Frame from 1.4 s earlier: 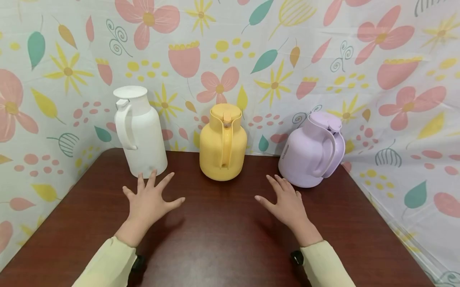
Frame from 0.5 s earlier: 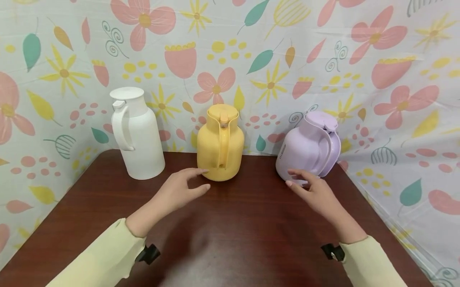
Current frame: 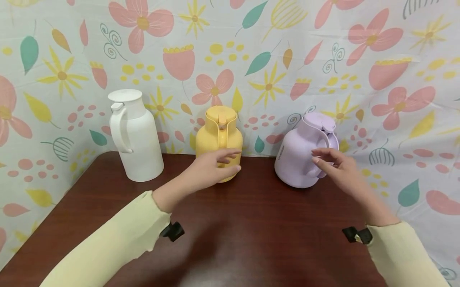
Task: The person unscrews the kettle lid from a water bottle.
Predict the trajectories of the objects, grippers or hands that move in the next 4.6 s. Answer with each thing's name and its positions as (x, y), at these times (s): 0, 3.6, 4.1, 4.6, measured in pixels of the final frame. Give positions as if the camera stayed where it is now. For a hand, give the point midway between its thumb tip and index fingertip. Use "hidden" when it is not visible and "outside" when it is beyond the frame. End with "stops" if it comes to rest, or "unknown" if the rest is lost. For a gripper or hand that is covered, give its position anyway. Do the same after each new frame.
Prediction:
purple kettle: (303, 155) (304, 159) (299, 166) (295, 172)
purple kettle lid: (320, 121) (317, 124) (311, 132) (308, 136)
left hand: (248, 160) (298, 155) (292, 164) (287, 171)

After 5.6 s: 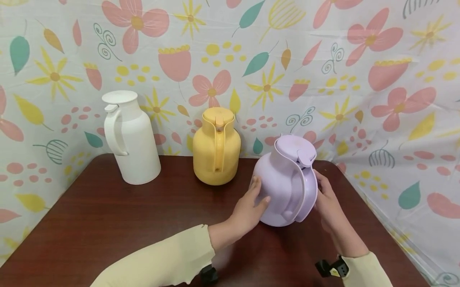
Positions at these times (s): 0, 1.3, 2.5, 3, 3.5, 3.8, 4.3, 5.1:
purple kettle: (282, 187) (256, 199) (243, 201) (236, 206) (229, 207) (225, 207) (219, 207) (215, 208)
purple kettle lid: (296, 148) (266, 158) (251, 160) (243, 163) (234, 165) (229, 165) (222, 164) (217, 165)
left hand: (272, 187) (241, 198) (226, 197) (218, 200) (210, 203) (206, 203) (199, 203) (193, 204)
right hand: (317, 176) (291, 194) (275, 199) (271, 203) (262, 204) (257, 203) (251, 202) (246, 204)

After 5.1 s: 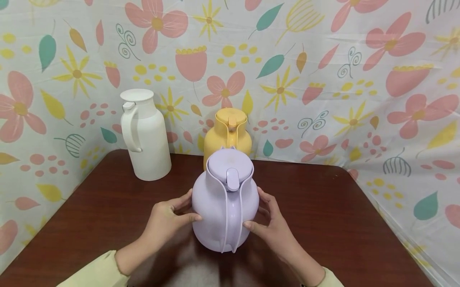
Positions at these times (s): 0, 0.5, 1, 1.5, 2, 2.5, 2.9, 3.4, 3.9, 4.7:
left hand: (205, 203) (206, 196) (249, 199) (249, 209) (247, 210) (247, 207) (248, 208) (245, 212) stops
right hand: (256, 205) (258, 204) (258, 204) (259, 204) (260, 172) (242, 165) stops

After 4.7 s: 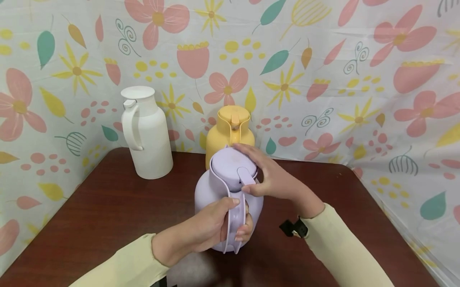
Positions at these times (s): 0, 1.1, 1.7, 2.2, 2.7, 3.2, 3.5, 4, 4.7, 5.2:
right hand: (242, 165) (249, 156) (247, 162) (248, 159) (245, 157) (250, 145) (251, 153) (242, 163) stops

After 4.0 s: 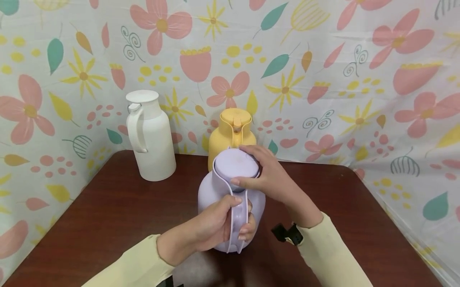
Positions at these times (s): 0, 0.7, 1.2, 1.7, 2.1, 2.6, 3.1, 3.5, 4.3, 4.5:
right hand: (244, 164) (243, 164) (243, 164) (243, 144) (251, 163) (246, 163) stops

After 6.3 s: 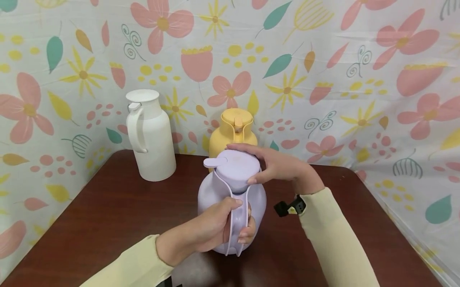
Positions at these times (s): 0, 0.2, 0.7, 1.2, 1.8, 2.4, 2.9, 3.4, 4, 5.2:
right hand: (243, 164) (244, 164) (246, 158) (249, 161) (244, 164) (246, 163) (248, 156) (249, 160) (248, 162) (250, 155)

